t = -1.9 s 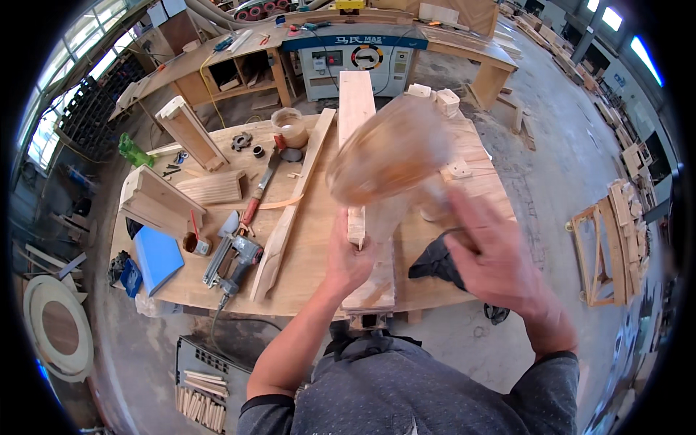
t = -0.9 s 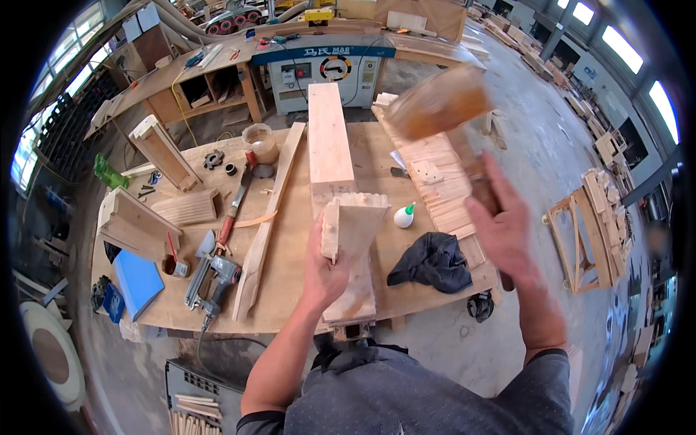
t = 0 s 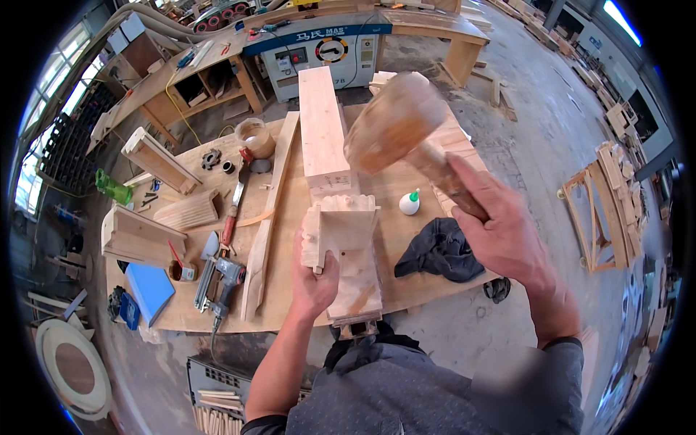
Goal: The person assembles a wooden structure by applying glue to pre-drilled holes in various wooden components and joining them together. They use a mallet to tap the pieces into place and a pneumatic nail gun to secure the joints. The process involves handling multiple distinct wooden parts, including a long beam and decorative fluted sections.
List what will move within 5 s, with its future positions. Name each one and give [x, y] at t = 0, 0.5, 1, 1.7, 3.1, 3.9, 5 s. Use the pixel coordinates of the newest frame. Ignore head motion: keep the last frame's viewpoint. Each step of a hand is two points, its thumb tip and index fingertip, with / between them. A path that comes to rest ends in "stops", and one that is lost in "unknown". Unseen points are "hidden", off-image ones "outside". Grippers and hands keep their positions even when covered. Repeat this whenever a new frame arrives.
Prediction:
wooden mallet: [413, 141] [415, 259] [404, 254] hidden [413, 259] stops
fluted wooden corner leg: [339, 231] [320, 250] [312, 258] [325, 243] [343, 231] [348, 230] [356, 228]
left hand: [328, 256]/[318, 221] [316, 264]/[309, 252] [313, 264]/[306, 249] [315, 271]/[304, 252] [335, 250]/[328, 211] [346, 245]/[333, 206] [341, 248]/[333, 206]
right hand: [460, 213]/[451, 158] [431, 283]/[431, 259] [419, 248]/[413, 222] [384, 232]/[366, 176] [390, 234]/[367, 190] [392, 240]/[368, 195] [394, 256]/[388, 222]

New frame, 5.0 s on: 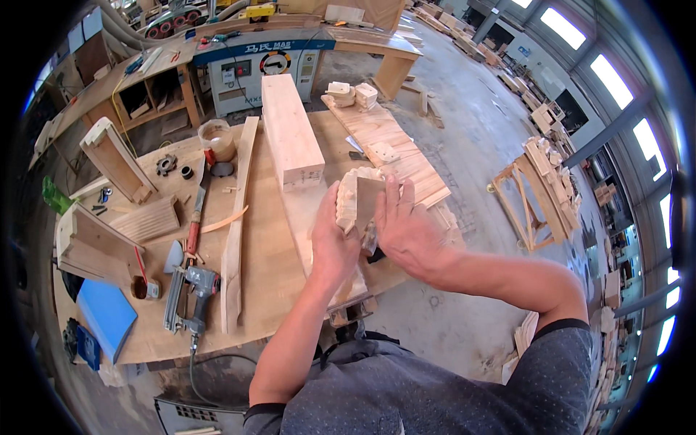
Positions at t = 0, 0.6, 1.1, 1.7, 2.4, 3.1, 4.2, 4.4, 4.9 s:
fluted wooden corner leg: [361, 201] [355, 202] [292, 253] [298, 276] [318, 224] [357, 185] [367, 192] [366, 192] [372, 206]
rounded wooden end cap with holes: [383, 152] [383, 152] [383, 152] [375, 152] [407, 121] [415, 110] [390, 131] [387, 134] [387, 182]
left hand: [345, 224]/[340, 183] [349, 219]/[341, 183] [315, 265]/[308, 262] [306, 287]/[283, 273] [333, 236]/[319, 229] [357, 205]/[338, 165] [375, 192]/[352, 155] [375, 194]/[348, 156] [396, 232]/[334, 171]
right hand: [396, 222]/[390, 191] [400, 256]/[396, 241] [403, 244]/[402, 232] [375, 159]/[380, 141] [412, 92]/[391, 104] [426, 115]/[422, 96] [414, 147]/[388, 120] [417, 151]/[384, 125] [427, 209]/[395, 194]

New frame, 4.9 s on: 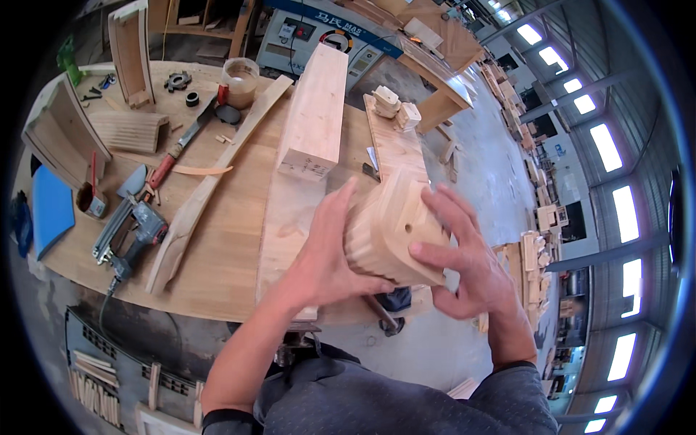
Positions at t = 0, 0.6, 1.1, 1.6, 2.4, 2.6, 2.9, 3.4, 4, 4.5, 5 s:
fluted wooden corner leg: [370, 239] [337, 252] [350, 250] [336, 245] [336, 245] [336, 245] [336, 245] [336, 245] [371, 247] [387, 256] [369, 258]
rounded wooden end cap with holes: [411, 228] [385, 221] [397, 217] [409, 217] [409, 217] [409, 217] [409, 217] [409, 217] [393, 203] [372, 209] [375, 206]
grey pneumatic nail gun: [133, 232] [133, 232] [133, 232] [133, 232] [124, 238] [117, 261] [306, 371] [539, 331] [577, 281] [549, 263] [534, 256]
left hand: [384, 285]/[349, 179] [384, 262]/[327, 206] [354, 216]/[356, 211] [179, 254]/[155, 230] [121, 274]/[112, 273] [125, 322]/[117, 316] [281, 433]/[267, 412] [386, 285]/[396, 190] [401, 242]/[383, 146] [387, 272]/[293, 190] [387, 238]/[325, 197]
right hand: [435, 277]/[415, 250] [420, 253]/[410, 237] [394, 263]/[394, 223] [436, 292]/[450, 279] [333, 390]/[330, 379] [286, 410]/[278, 379] outside/[262, 407] [547, 354]/[534, 317] [594, 319]/[570, 266] [547, 290]/[539, 288] [534, 300]/[527, 278]

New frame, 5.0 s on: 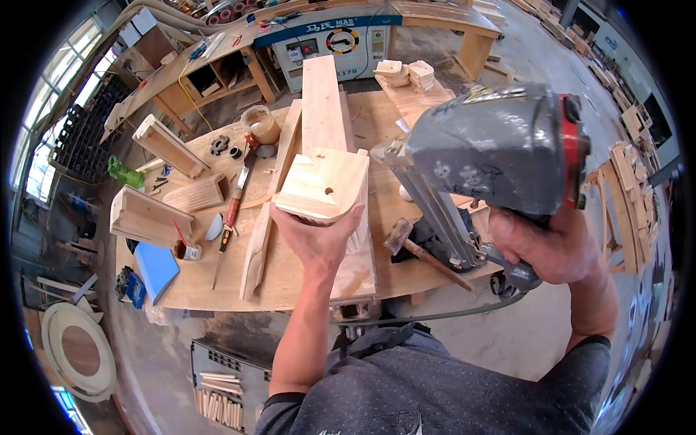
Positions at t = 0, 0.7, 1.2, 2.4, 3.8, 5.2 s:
rounded wooden end cap with holes: [322, 184] [328, 184] [336, 184] [338, 182] hidden [350, 166]
grey pneumatic nail gun: [489, 169] [334, 163] [267, 162] [180, 206] [114, 293] [208, 268]
left hand: [360, 204]/[296, 191] [369, 206]/[301, 190] [370, 209]/[302, 191] [372, 207]/[310, 191] [297, 297]/[234, 274] [223, 284]/[213, 274]
right hand: [496, 232]/[487, 202] [428, 197]/[421, 173] [419, 200]/[418, 173] [410, 210]/[406, 192] [335, 189]/[310, 133] [400, 206]/[393, 207]

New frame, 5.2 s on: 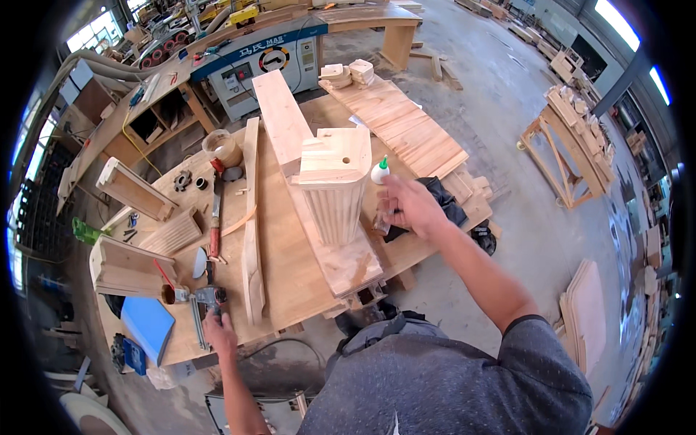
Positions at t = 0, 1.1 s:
rounded wooden end cap with holes: [334, 156] [272, 134]
left hand: [226, 317]/[213, 310] [278, 194]/[331, 221]
right hand: [390, 178]/[381, 184] [323, 126]/[322, 152]

